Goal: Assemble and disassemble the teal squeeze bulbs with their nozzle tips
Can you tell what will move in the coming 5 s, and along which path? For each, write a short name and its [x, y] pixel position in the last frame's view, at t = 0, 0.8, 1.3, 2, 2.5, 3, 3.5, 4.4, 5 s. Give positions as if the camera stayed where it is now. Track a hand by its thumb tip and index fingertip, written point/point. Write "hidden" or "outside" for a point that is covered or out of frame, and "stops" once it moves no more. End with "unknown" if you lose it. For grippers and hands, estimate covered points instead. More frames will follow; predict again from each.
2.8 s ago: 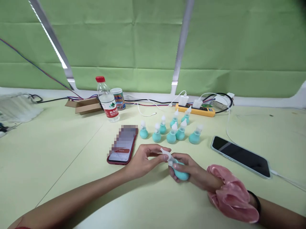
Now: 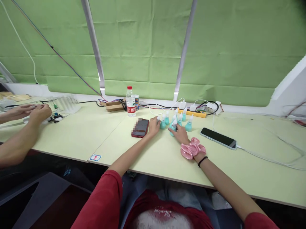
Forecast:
left hand: [162, 120]/[160, 117] [172, 129]/[171, 127] [172, 129]/[172, 127] [165, 121]/[165, 121] [165, 121]/[167, 121] [164, 120]/[166, 120] [164, 120]/[166, 120] [165, 119]/[166, 121] [167, 121]/[167, 122]
right hand: [170, 128]/[173, 128] [173, 123]/[174, 126] [175, 120]/[176, 129] [167, 128]/[169, 126] [169, 127]/[169, 124] stops

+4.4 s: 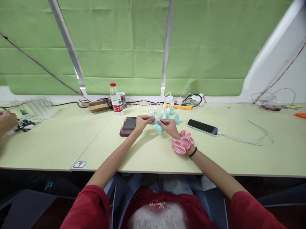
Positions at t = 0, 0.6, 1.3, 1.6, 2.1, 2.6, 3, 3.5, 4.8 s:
teal squeeze bulb: [159, 127] [159, 127] [160, 127] [162, 126] [161, 126] [161, 124] [172, 128] [171, 131] [169, 121]
clear plastic nozzle collar: hidden hidden hidden hidden hidden hidden [165, 124] [164, 130] [155, 122]
left hand: [152, 116]/[153, 117] [154, 118]/[155, 118] [156, 118]/[155, 120] [154, 116]/[156, 118] [154, 116]/[155, 118] [153, 119]/[153, 121] [156, 131]/[159, 132] [158, 126]/[159, 126] [159, 121]/[156, 126]
right hand: [157, 122]/[157, 120] [158, 121]/[158, 119] [158, 122]/[157, 120] [159, 119]/[158, 121] [159, 119]/[158, 119] [157, 125]/[157, 122] [169, 130]/[166, 126] [168, 135]/[165, 130] [168, 125]/[168, 126]

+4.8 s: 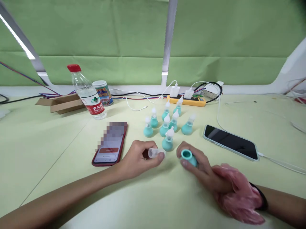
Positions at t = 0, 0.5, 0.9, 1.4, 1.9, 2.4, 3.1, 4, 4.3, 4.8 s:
teal squeeze bulb: [167, 144] [167, 144] [168, 142] [187, 154] [193, 158] [189, 154] [185, 160] [186, 162] stops
teal squeeze bulb: [188, 158] [180, 141] [181, 142] [183, 142] [186, 143] stops
white nozzle tip: [170, 132] [170, 132] [170, 132] [175, 133] [174, 135] [163, 142] hidden hidden hidden hidden
clear plastic nozzle collar: [155, 153] [152, 147] hidden hidden hidden hidden hidden hidden hidden hidden
clear plastic nozzle collar: [169, 137] [169, 137] [174, 139] [182, 143] [182, 143] [180, 141] [170, 153] hidden hidden hidden
left hand: [163, 152]/[157, 161] [156, 151]/[155, 143] [175, 143]/[170, 128] [181, 135]/[181, 133] [176, 135]/[179, 135] [167, 144]/[167, 145] [172, 153]/[175, 155] [171, 153]/[170, 156] [166, 152]/[163, 159] [165, 154]/[165, 161]
right hand: [183, 161]/[183, 161] [178, 143]/[176, 135] [177, 148]/[176, 137] [189, 161]/[187, 135] [186, 148]/[183, 154] [185, 149]/[182, 149] [176, 162]/[176, 154] [178, 162]/[181, 157] [177, 162]/[178, 159] [178, 162]/[179, 160]

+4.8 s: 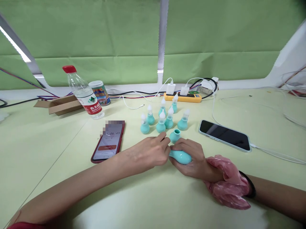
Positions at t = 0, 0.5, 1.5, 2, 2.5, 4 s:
teal squeeze bulb: [181, 156] [181, 153] [182, 149] [181, 148] [182, 160] [187, 135]
clear plastic nozzle collar: hidden hidden [169, 141] [171, 137] [166, 150] [147, 146]
left hand: [159, 148]/[159, 154] [165, 149]/[167, 153] [153, 139]/[155, 142] [158, 134]/[161, 136] [181, 153]/[164, 160] [145, 149]/[149, 141]
right hand: [173, 156]/[173, 153] [173, 155]/[175, 150] [174, 149]/[178, 146] [174, 147]/[175, 143] [170, 164]/[173, 160] [188, 137]/[189, 128]

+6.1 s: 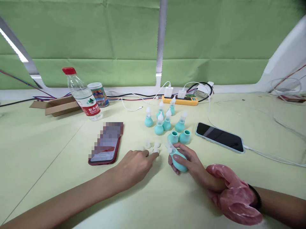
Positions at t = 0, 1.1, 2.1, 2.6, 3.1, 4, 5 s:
teal squeeze bulb: [179, 161] [174, 173] [173, 175] [176, 173] [174, 174] [179, 163] [180, 189]
clear plastic nozzle collar: [170, 148] [165, 156] [166, 155] [166, 155] [166, 155] [164, 154] [161, 188]
left hand: [148, 161]/[156, 157] [162, 161]/[164, 165] [160, 163]/[162, 165] [161, 162]/[163, 165] [163, 160]/[163, 161] [148, 151]/[147, 152] [170, 185]/[153, 198]
right hand: [174, 154]/[173, 153] [166, 168]/[173, 165] [165, 166]/[175, 165] [168, 164]/[174, 164] [168, 164]/[174, 165] [167, 163]/[171, 159] [173, 205]/[170, 196]

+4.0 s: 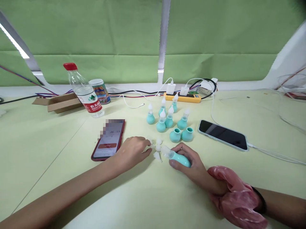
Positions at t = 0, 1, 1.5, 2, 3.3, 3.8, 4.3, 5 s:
teal squeeze bulb: [181, 160] [183, 185] [182, 155] [179, 146] [179, 149] stops
teal squeeze bulb: [161, 127] [161, 127] [161, 127] [161, 127] [156, 131] [151, 161] [136, 145] [144, 158]
white nozzle tip: [163, 114] [163, 114] [163, 114] [163, 114] [169, 119] [163, 140] hidden hidden
clear plastic nozzle collar: [166, 151] [163, 185] [150, 150] [148, 150] hidden hidden hidden hidden
left hand: [149, 148]/[149, 149] [172, 181]/[155, 194] [147, 153]/[143, 151] [144, 153]/[142, 148] [157, 147]/[154, 128] [164, 158]/[162, 165] [142, 128]/[141, 132] [150, 139]/[154, 146]
right hand: [169, 160]/[173, 156] [176, 201]/[172, 192] [179, 158]/[175, 151] [183, 147]/[180, 142] [164, 126]/[162, 126] [162, 127]/[159, 142] [156, 149]/[150, 150] [156, 147]/[157, 154]

